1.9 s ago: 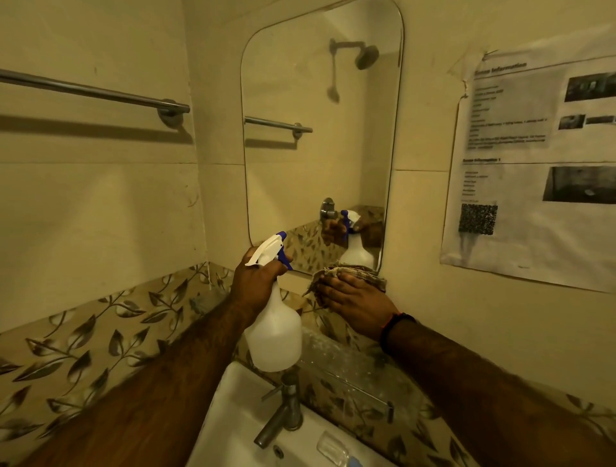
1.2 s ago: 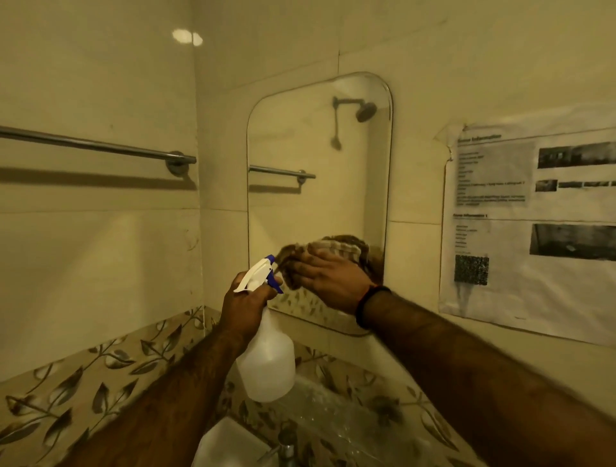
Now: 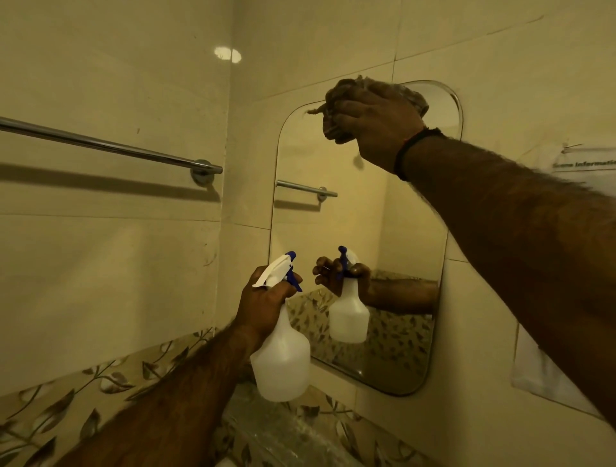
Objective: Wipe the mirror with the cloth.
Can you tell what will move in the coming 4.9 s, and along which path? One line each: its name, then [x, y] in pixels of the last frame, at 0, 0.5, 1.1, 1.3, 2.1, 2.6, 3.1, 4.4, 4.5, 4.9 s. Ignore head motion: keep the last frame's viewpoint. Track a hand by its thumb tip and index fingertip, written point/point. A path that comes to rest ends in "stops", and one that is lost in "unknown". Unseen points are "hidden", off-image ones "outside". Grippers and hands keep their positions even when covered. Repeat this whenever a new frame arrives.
white spray bottle with blue nozzle: [280, 342] [276, 359] [262, 399] [263, 404] [254, 417] [239, 371] [251, 305] [251, 330] [251, 339] [242, 370]
brown checked cloth: [361, 100] [351, 147] [334, 275] [332, 303] [330, 379] [308, 278] [316, 134] [288, 190] [284, 209] [282, 273]
left hand: [290, 287]/[284, 266] [289, 303]/[283, 279] [277, 334]/[283, 322] [278, 339]/[276, 324] [271, 351]/[267, 333] [257, 310]/[259, 291] [265, 252]/[269, 238] [266, 274]/[269, 263] [263, 284]/[268, 272] [256, 311]/[255, 299]
right hand: [362, 128]/[336, 113] [341, 180]/[325, 161] [323, 307]/[304, 281] [323, 335]/[301, 310] [315, 409]/[294, 385] [297, 305]/[271, 284] [316, 158]/[290, 143] [279, 213]/[263, 199] [274, 232]/[259, 219] [270, 299]/[254, 282]

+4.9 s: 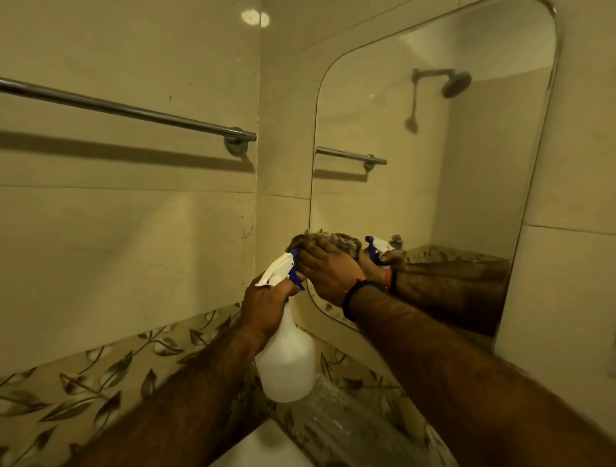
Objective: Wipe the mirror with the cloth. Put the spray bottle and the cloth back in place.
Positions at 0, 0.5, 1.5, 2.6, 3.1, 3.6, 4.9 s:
white spray bottle with blue nozzle: [285, 343] [282, 361] [318, 393] [353, 423] [358, 426] outside hidden
brown checked cloth: [321, 245] [330, 303] [393, 354] [476, 390] [462, 333] outside hidden
left hand: [297, 283]/[295, 272] [293, 301]/[292, 287] [331, 323]/[332, 309] [372, 348]/[351, 323] [383, 344]/[366, 319] [528, 401]/[499, 356] unknown
right hand: [309, 272]/[293, 255] [320, 331]/[303, 313] [388, 394]/[367, 380] [481, 445]/[441, 413] [460, 381]/[421, 351] outside/[584, 385] unknown

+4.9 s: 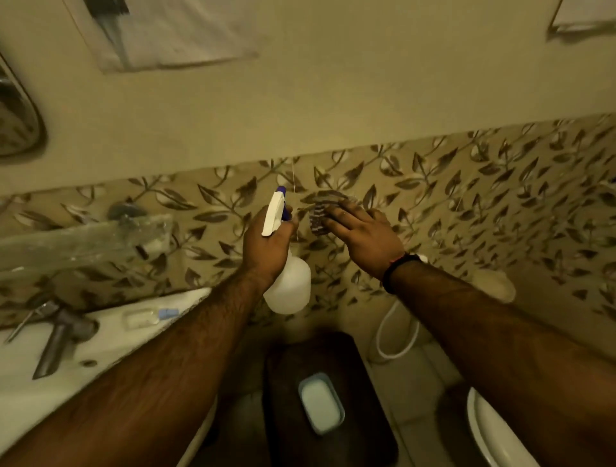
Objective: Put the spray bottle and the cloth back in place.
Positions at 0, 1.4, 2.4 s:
white spray bottle with blue nozzle: [285, 264] [290, 360] [290, 367]
brown checked cloth: [330, 213] [315, 379] [314, 382]
left hand: [296, 220]/[295, 210] [294, 339]/[278, 331] [296, 348]/[277, 340]
right hand: [351, 233]/[326, 217] [310, 396]/[306, 380] [308, 404]/[311, 383]

